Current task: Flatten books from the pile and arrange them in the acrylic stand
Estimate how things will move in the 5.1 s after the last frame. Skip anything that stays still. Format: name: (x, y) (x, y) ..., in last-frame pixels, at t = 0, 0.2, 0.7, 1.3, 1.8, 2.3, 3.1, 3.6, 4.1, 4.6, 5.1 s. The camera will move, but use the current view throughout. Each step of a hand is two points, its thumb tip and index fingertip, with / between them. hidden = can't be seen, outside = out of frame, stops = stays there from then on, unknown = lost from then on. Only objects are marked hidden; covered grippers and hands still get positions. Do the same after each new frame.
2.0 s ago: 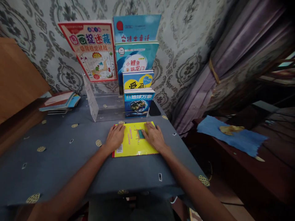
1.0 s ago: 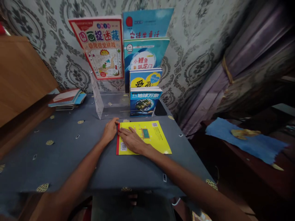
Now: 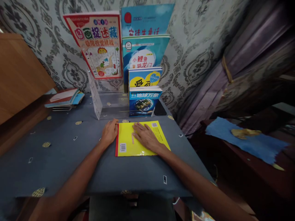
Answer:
yellow math workbook: (141, 138) (141, 138) (140, 138) (140, 138) (141, 138) (142, 139) (142, 147) stops
left hand: (116, 125)/(120, 122) (116, 125)/(120, 123) (128, 131)/(130, 126) (137, 140)/(140, 133) (138, 143)/(140, 133) (134, 155)/(140, 141) (127, 137)/(130, 133) (128, 136)/(132, 131) (128, 136)/(130, 132) (128, 136)/(130, 131) (131, 137)/(133, 129)
right hand: (134, 133)/(132, 127) (145, 131)/(142, 126) (151, 130)/(148, 124) (145, 133)/(141, 129) (149, 131)/(147, 124) (152, 135)/(152, 128) (151, 146)/(150, 145) (123, 132)/(122, 125) (138, 131)/(137, 125) (150, 125)/(147, 124) (149, 129)/(147, 125)

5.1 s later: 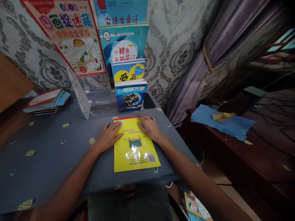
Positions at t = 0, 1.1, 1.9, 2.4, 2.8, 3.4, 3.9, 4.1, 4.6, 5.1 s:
yellow math workbook: (134, 142) (134, 141) (134, 150) (135, 163) (134, 141) (128, 114) (128, 125) (129, 131) (131, 138) (130, 138)
left hand: (122, 133)/(123, 125) (125, 144)/(129, 136) (131, 190)/(133, 158) (111, 199)/(134, 180) (110, 139)/(114, 136) (109, 119)/(112, 113) (110, 122)/(114, 119) (114, 125)/(114, 120) (114, 132)/(114, 125) (113, 128)/(115, 123)
right hand: (139, 123)/(137, 119) (131, 128)/(136, 118) (133, 135)/(133, 126) (137, 145)/(134, 137) (148, 144)/(140, 137) (143, 129)/(138, 130) (144, 133)/(140, 135) (144, 139)/(143, 141) (144, 144)/(146, 146) (139, 132)/(144, 137)

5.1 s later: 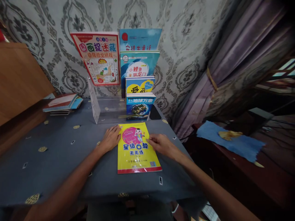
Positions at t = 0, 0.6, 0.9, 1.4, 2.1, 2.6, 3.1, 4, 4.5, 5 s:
left hand: (119, 134)/(122, 130) (119, 135)/(122, 131) (118, 136)/(122, 130) (119, 134)/(122, 131) (120, 134)/(122, 131) (129, 133)/(130, 128) (144, 134)/(148, 130) (152, 169)/(162, 170) (149, 163)/(154, 161) (132, 145)/(134, 140)
right hand: (145, 140)/(150, 147) (116, 136)/(117, 126) (117, 136)/(119, 127) (123, 134)/(125, 127) (141, 126)/(139, 124) (147, 119)/(142, 117) (146, 119)/(142, 118) (145, 121)/(141, 121) (144, 124)/(141, 122) (143, 125)/(140, 123)

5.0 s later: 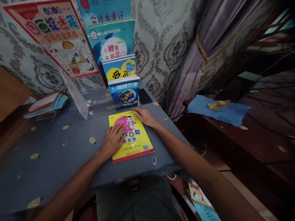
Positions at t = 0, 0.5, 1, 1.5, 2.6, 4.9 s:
yellow math workbook: (128, 134) (127, 134) (127, 134) (127, 134) (121, 136) (105, 132)
left hand: (125, 135)/(126, 129) (122, 133)/(123, 127) (121, 133)/(123, 127) (121, 133)/(123, 127) (117, 123)/(122, 125) (82, 122)/(98, 123)
right hand: (134, 112)/(131, 110) (134, 111)/(131, 111) (137, 119)/(135, 116) (141, 123)/(140, 122) (117, 133)/(117, 117) (114, 132)/(107, 126)

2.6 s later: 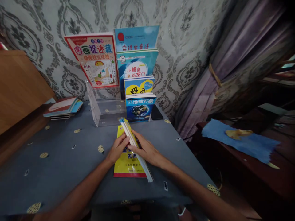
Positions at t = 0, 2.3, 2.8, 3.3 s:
yellow math workbook: (131, 150) (118, 143) (118, 142) (117, 140)
left hand: (130, 136)/(134, 138) (98, 129)/(110, 132) unknown
right hand: (128, 146)/(129, 130) (128, 146)/(120, 138) unknown

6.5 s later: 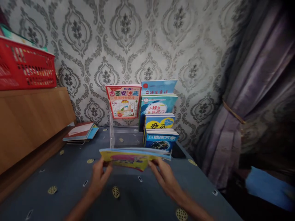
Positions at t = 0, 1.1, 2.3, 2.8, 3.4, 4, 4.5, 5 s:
yellow math workbook: (131, 160) (121, 90) (123, 88) (123, 88) (124, 93) (124, 99) stops
left hand: (113, 161)/(113, 163) (111, 99)/(110, 96) (113, 98)/(113, 93) (113, 98)/(113, 94) (115, 102)/(114, 100) (114, 97)/(112, 95) (116, 99)/(113, 97) (116, 99)/(113, 98)
right hand: (149, 163)/(147, 166) (138, 91)/(135, 90) unknown

